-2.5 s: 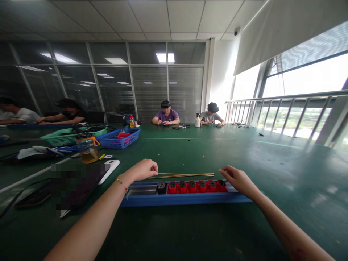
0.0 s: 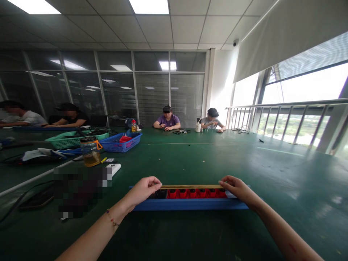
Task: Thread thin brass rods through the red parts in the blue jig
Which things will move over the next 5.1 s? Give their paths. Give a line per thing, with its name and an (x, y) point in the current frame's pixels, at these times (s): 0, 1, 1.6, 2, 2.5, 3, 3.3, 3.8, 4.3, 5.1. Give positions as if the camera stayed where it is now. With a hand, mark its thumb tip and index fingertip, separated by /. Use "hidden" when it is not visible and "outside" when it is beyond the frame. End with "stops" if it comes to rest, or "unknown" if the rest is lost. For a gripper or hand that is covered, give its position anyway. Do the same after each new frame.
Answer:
thin brass rod: (190, 186) (187, 185) (178, 162) (184, 180) stops
thin brass rod: (190, 186) (187, 186) (185, 187) (184, 187) (183, 187) (187, 186) (187, 186) (182, 171) (185, 180) (186, 181)
thin brass rod: (190, 187) (187, 188) (185, 188) (184, 188) (183, 188) (186, 188) (187, 188) (182, 188) (183, 188) (187, 187)
left hand: (163, 184)/(162, 187) (157, 183)/(156, 186) (147, 162)/(148, 162) (156, 179)/(157, 180) (159, 177)/(159, 178) (160, 189)/(159, 190) (161, 188)/(158, 190) (152, 169)/(148, 171) (160, 182)/(157, 183) (162, 181)/(160, 183)
right hand: (221, 182)/(221, 185) (221, 183)/(220, 186) (223, 183)/(224, 187) (222, 184)/(225, 189) (221, 184)/(226, 192) stops

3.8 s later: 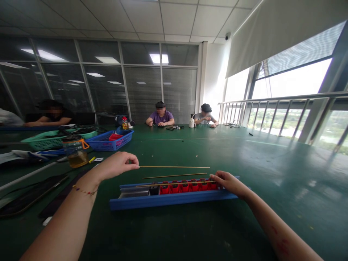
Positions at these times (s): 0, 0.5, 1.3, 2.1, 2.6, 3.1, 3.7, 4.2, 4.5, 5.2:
thin brass rod: (175, 175) (175, 175) (175, 175) (175, 175) (175, 175) (179, 174) (182, 165) (189, 169) (189, 169) (182, 178)
thin brass rod: (173, 167) (177, 175) (177, 176) (177, 176) (177, 176) (179, 176) (182, 166) (189, 169) (189, 170) (182, 178)
thin brass rod: (174, 183) (175, 183) (178, 182) (178, 167) (178, 176) (179, 176) (181, 167) (189, 170) (189, 171) (182, 180)
left hand: (141, 167)/(138, 169) (151, 178)/(149, 180) (153, 178)/(151, 180) (147, 170)/(147, 172) (150, 181)/(151, 179) (149, 180)/(155, 177) (156, 168)/(155, 173) (155, 175)/(157, 179) (153, 176)/(156, 177) (154, 184)/(156, 181)
right hand: (212, 176)/(217, 184) (212, 177)/(217, 183) (212, 177)/(217, 183) (217, 166)/(217, 181) (216, 168)/(216, 181) (215, 170)/(217, 182) (215, 169)/(216, 179) (224, 161)/(218, 164) (226, 160)/(218, 166) (212, 170)/(212, 172)

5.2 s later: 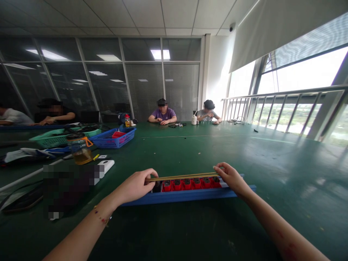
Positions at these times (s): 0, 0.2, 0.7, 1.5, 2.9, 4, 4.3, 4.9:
thin brass rod: (184, 175) (181, 176) (183, 176) (183, 177) (177, 170) stops
thin brass rod: (184, 176) (182, 177) (184, 177) (184, 178) (177, 179) stops
thin brass rod: (184, 178) (182, 178) (184, 178) (185, 179) (178, 181) stops
left hand: (155, 181)/(158, 179) (154, 174)/(155, 177) (156, 176)/(156, 177) (157, 177)/(156, 179) (148, 167)/(152, 165) (154, 174)/(155, 175) (153, 173)/(154, 174) (157, 165)/(156, 170)
right hand: (215, 167)/(215, 169) (212, 171)/(216, 174) (215, 171)/(218, 173) (215, 173)/(217, 177) (215, 172)/(216, 180) (214, 175)/(218, 178) (214, 175)/(219, 179) (213, 174)/(220, 180)

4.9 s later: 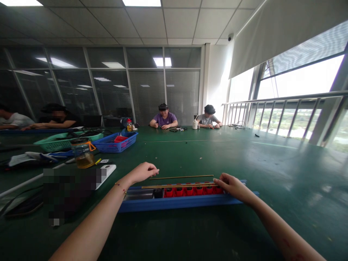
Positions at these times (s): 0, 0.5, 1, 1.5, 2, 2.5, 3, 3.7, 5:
thin brass rod: (182, 177) (182, 177) (182, 177) (182, 177) (182, 177) (182, 177) (182, 177) (185, 181) (186, 167)
thin brass rod: (179, 185) (182, 184) (173, 169) (182, 177) (183, 177) (183, 177) (183, 177) (183, 177) (184, 165)
thin brass rod: (179, 186) (180, 186) (180, 186) (180, 187) (185, 185) (185, 177) (185, 177) (184, 178) (184, 167)
left hand: (160, 171)/(158, 176) (158, 184)/(155, 187) (146, 169)/(143, 171) (159, 182)/(157, 182) (159, 188)/(157, 186) (154, 178)/(152, 180) (159, 181)/(159, 183) (157, 182)/(159, 181) (157, 171)/(157, 177)
right hand: (216, 180)/(222, 186) (216, 181)/(222, 187) (216, 179)/(221, 185) (216, 179)/(221, 186) (216, 180)/(221, 186) (219, 174)/(222, 182) (223, 170)/(219, 173) stops

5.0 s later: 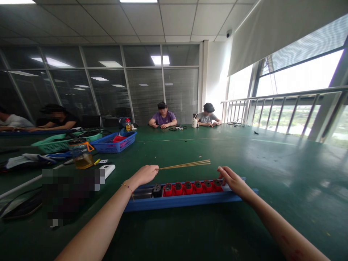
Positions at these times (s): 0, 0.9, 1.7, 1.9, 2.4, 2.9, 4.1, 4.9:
thin brass rod: (183, 166) (192, 172) (190, 179) (188, 180) (186, 182) (186, 182) (186, 182) (186, 179)
thin brass rod: (183, 164) (192, 171) (190, 179) (188, 181) (186, 182) (186, 182) (186, 184) (182, 184)
thin brass rod: (183, 165) (192, 172) (190, 181) (188, 182) (186, 183) (186, 183) (186, 184) (182, 185)
left hand: (156, 170)/(155, 176) (161, 170)/(160, 177) (161, 187)/(160, 186) (161, 183)/(157, 186) (152, 191)/(159, 181) (154, 187)/(157, 183) (157, 183)/(154, 185) (159, 178)/(157, 181)
right hand: (220, 169)/(217, 172) (223, 166)/(224, 172) (219, 171)/(222, 174) (217, 175)/(221, 179) (216, 177)/(220, 180) stops

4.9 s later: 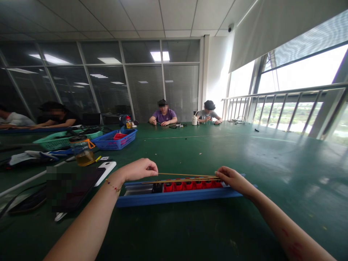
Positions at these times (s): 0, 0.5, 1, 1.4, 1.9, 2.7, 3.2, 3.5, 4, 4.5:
thin brass rod: (186, 175) (181, 155) (181, 171) stops
thin brass rod: (182, 180) (181, 179) (180, 179) (180, 179) (184, 177) (191, 168) (183, 172) stops
thin brass rod: (182, 181) (181, 181) (180, 181) (180, 181) (182, 181) (182, 181) (182, 181) (181, 181) (181, 181) (191, 171)
left hand: (159, 174)/(158, 177) (151, 159)/(150, 159) (156, 173)/(156, 174) (155, 175)/(156, 176) (163, 162)/(162, 169) (169, 166)/(168, 168) (163, 175)/(162, 177) (161, 176)/(159, 177) (162, 171)/(160, 174) (167, 170)/(166, 172)
right hand: (217, 173)/(218, 178) (217, 171)/(217, 174) (216, 175)/(221, 181) (217, 174)/(221, 181) (222, 166)/(223, 176) (222, 164)/(222, 171) (216, 172)/(219, 176) (216, 174)/(221, 180) (217, 171)/(222, 181) (220, 167)/(225, 177)

